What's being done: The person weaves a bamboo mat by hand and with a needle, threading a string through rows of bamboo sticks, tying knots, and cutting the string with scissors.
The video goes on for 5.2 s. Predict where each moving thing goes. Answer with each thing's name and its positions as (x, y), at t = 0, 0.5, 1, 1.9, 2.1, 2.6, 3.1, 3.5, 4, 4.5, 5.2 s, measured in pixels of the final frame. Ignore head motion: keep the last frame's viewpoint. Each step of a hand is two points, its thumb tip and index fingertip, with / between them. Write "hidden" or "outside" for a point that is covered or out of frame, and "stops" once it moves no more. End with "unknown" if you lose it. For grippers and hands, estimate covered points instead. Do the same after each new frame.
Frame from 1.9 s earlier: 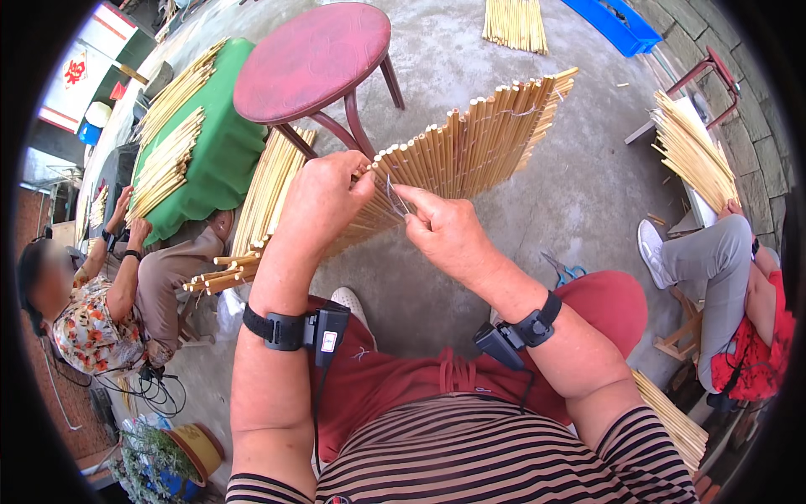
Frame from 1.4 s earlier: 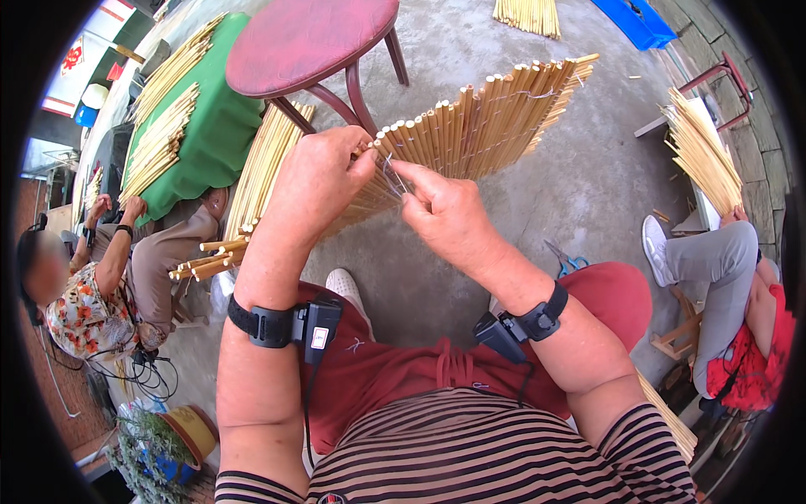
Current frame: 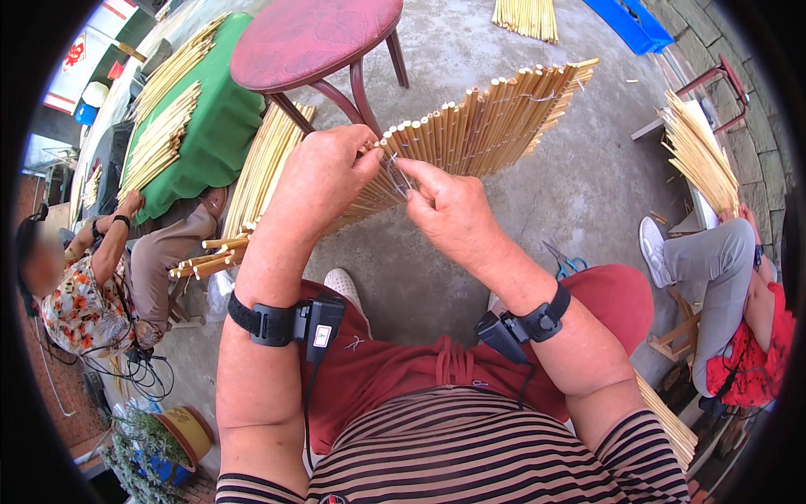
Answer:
woven bamboo stick mat: (422, 149) (416, 141) (357, 155) (377, 140) stops
needle with white string: (399, 175) (387, 170) (384, 124) stops
clear water bottle with tethered cream lid: hidden hidden hidden (337, 489) (336, 478) outside outside (407, 362) (396, 322) (411, 345) (409, 364)
left hand: (373, 154)/(368, 140) (374, 149)/(368, 145) (351, 115)/(334, 83) (338, 490)/(323, 503) (340, 474)/(325, 483) outside outside (401, 433)/(414, 411) (409, 393)/(382, 315) (368, 428)/(451, 406) (391, 433)/(446, 402)
right hand: (415, 194)/(402, 160) (406, 182)/(394, 155) (418, 151)/(420, 109) (296, 368)/(279, 380) (318, 397)/(295, 411) (331, 436)/(309, 450) (363, 433)/(294, 410) (416, 298)/(375, 314) (434, 264)/(391, 265) (433, 274)/(398, 278) (432, 284)/(398, 292)

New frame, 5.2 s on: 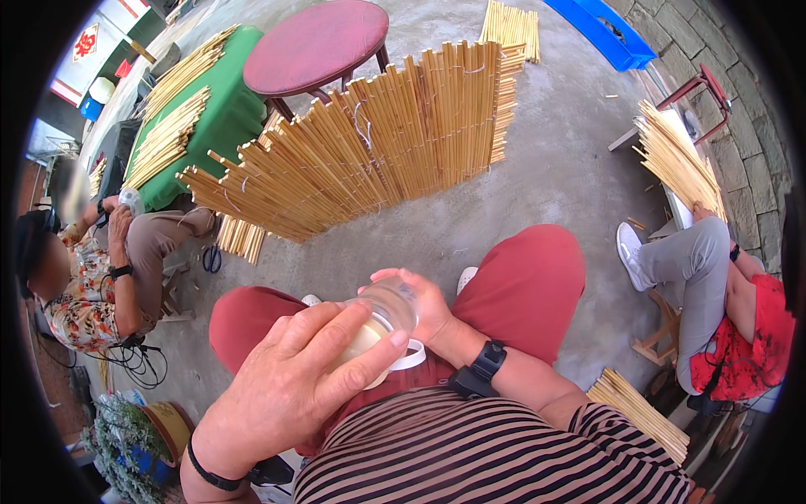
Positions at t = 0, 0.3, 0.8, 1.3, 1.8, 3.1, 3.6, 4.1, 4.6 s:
clear water bottle with tethered cream lid: (378, 325) (376, 325) (369, 322) (378, 325) (417, 387) (410, 427) stops
left hand: (354, 378)/(398, 328) (380, 390)/(351, 321) (363, 381)/(321, 324) (373, 441)/(362, 417) outside outside outside stops
right hand: (405, 265)/(375, 272) (406, 263)/(375, 270) (411, 261)/(381, 264) (432, 256)/(394, 250) (451, 263)/(376, 255) (460, 314)/(356, 296) (459, 310)/(355, 296) unknown

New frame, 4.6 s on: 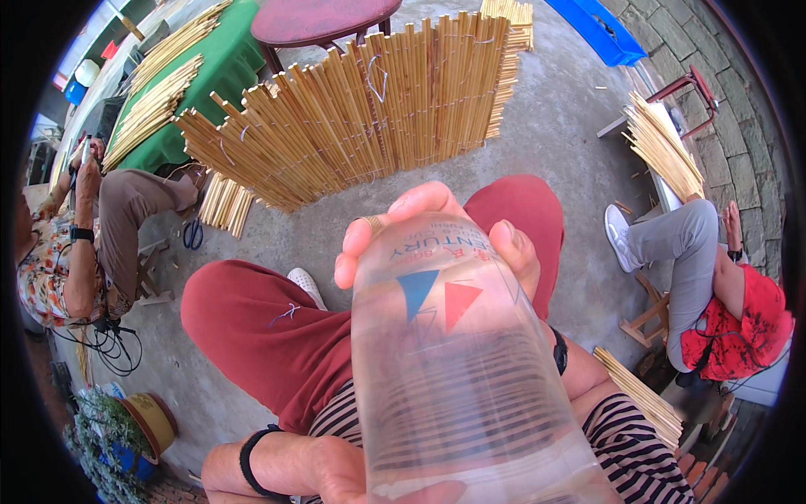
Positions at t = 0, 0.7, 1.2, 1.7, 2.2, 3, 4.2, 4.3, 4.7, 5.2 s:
clear water bottle with tethered cream lid: (461, 372) (488, 347) (429, 353) (351, 302) (355, 289) (337, 306) (179, 405) (178, 413) (252, 491) (313, 475)
left hand: (442, 491)/(452, 502) (436, 479)/(448, 489) (453, 487)/outside (383, 349)/(296, 253) (320, 374)/(342, 280) (354, 380)/(288, 279) (174, 479)/(115, 442) (168, 496)/(117, 464) (264, 503)/outside (309, 481)/(296, 490)
right hand: (516, 221)/(396, 208) (570, 191)/(435, 149) (448, 210)/(381, 215) (383, 247)/(353, 258) (393, 242)/(364, 248) (387, 241)/(361, 246) (345, 207)/(287, 221) (353, 199)/(300, 213) (356, 205)/(331, 214) (376, 210)/(356, 215)

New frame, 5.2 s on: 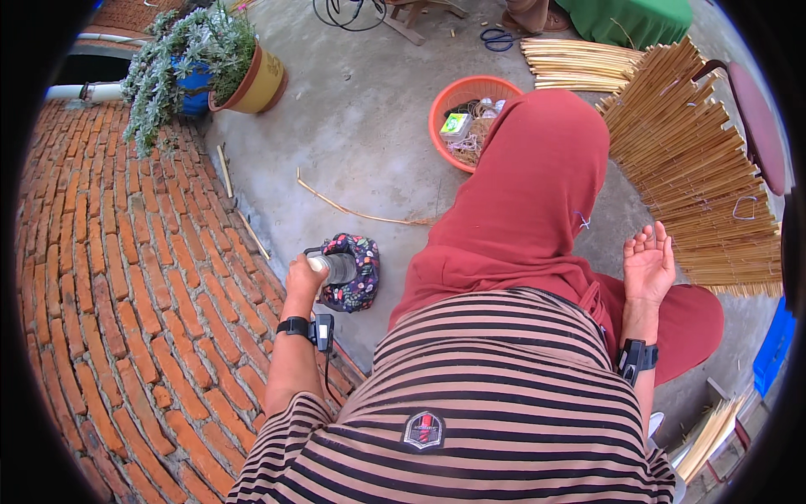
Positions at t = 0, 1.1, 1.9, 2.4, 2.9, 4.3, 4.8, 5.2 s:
woven bamboo stick mat: (695, 174) (695, 174) (695, 174) (698, 208) (675, 239) (684, 237) (679, 238) (681, 247)
needle with white string: (744, 208) (744, 208) (744, 208) (744, 208) (719, 266) (726, 263) (720, 267) (718, 284)
clear water bottle with tethered cream lid: (332, 268) (344, 249) hidden hidden hidden hidden hidden hidden
left hand: (324, 268)/(302, 260) (330, 259)/(308, 263) (719, 154)/(750, 144) (713, 184)/(713, 165) (688, 243)/(706, 229) (708, 237)/(718, 234) (705, 232)/(714, 227) (702, 248)/(711, 242)
right hand: (669, 240)/(658, 224) (651, 244)/(646, 237) (711, 256)/(712, 250) (712, 266)/(710, 259) (690, 276)/(682, 274) (698, 269)/(697, 257) (705, 271)/(702, 260) (707, 288)/(704, 278)

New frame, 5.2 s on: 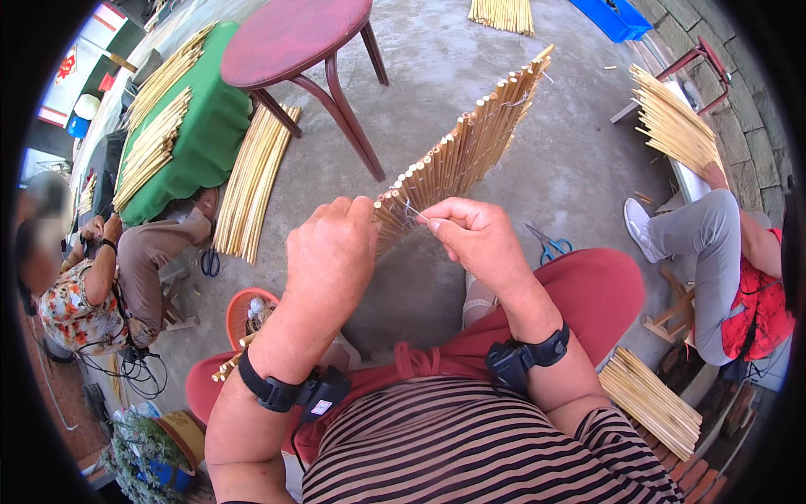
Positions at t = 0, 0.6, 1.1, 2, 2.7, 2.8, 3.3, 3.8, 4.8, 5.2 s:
woven bamboo stick mat: (403, 202) (403, 199) (408, 229) (415, 198) (419, 191) (416, 190) (414, 182) (418, 185) (419, 187) (421, 195)
needle with white string: (416, 214) (417, 186) (433, 200) (409, 170) (406, 170) (407, 170) (398, 167) (408, 165) (414, 157) (420, 159)
left hand: (368, 228)/(362, 210) (358, 211)/(351, 196) (411, 246)/(388, 227) (413, 239)/(414, 193) (417, 233)/(415, 183) (416, 230)/(414, 180) (409, 226)/(408, 180) (418, 222)/(416, 178) (424, 220)/(417, 170) (427, 232)/(416, 172)
right hand: (429, 219)/(416, 218) (434, 185)/(420, 184) (455, 197)/(444, 196) (481, 190)/(471, 189) (478, 184)/(464, 180) (479, 185)/(466, 182) (458, 179)/(447, 175) (461, 177)/(450, 172) (453, 167)/(459, 166) (456, 165)/(459, 168)

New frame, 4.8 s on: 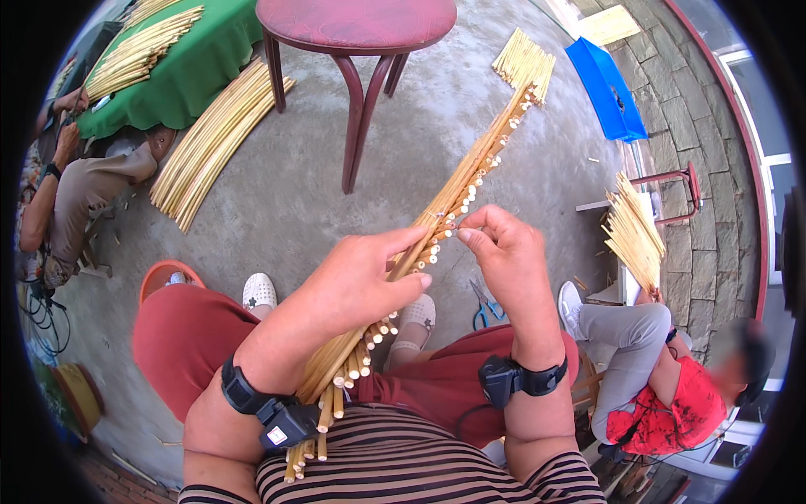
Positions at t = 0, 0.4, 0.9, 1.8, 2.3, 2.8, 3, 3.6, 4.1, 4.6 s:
woven bamboo stick mat: (422, 242) (421, 251) (453, 236) (677, 241) (416, 114) (399, 99) (393, 101) (375, 99) (349, 110) (362, 108)
needle with white string: (453, 227) (450, 230) (462, 224) hidden hidden hidden hidden (382, 219) (451, 182) (354, 199)
left hand: (429, 286)/(429, 226) (421, 294)/(423, 225) (413, 302)/(437, 230) outside/(687, 457) (285, 235)/(341, 197) (343, 201)/(361, 200) (343, 191)/(353, 189) (357, 196)/(368, 193) (348, 185)/(359, 183) (335, 182)/(348, 179)
right hand: (462, 234)/(466, 233) (467, 234)/(468, 237) (506, 230)/(502, 235) (584, 249)/(572, 224) (345, 257)/(337, 228) (388, 253)/(386, 242) (415, 324)/(415, 310) (399, 224)/(397, 222) (482, 156)/(488, 147) (361, 212)/(371, 205)

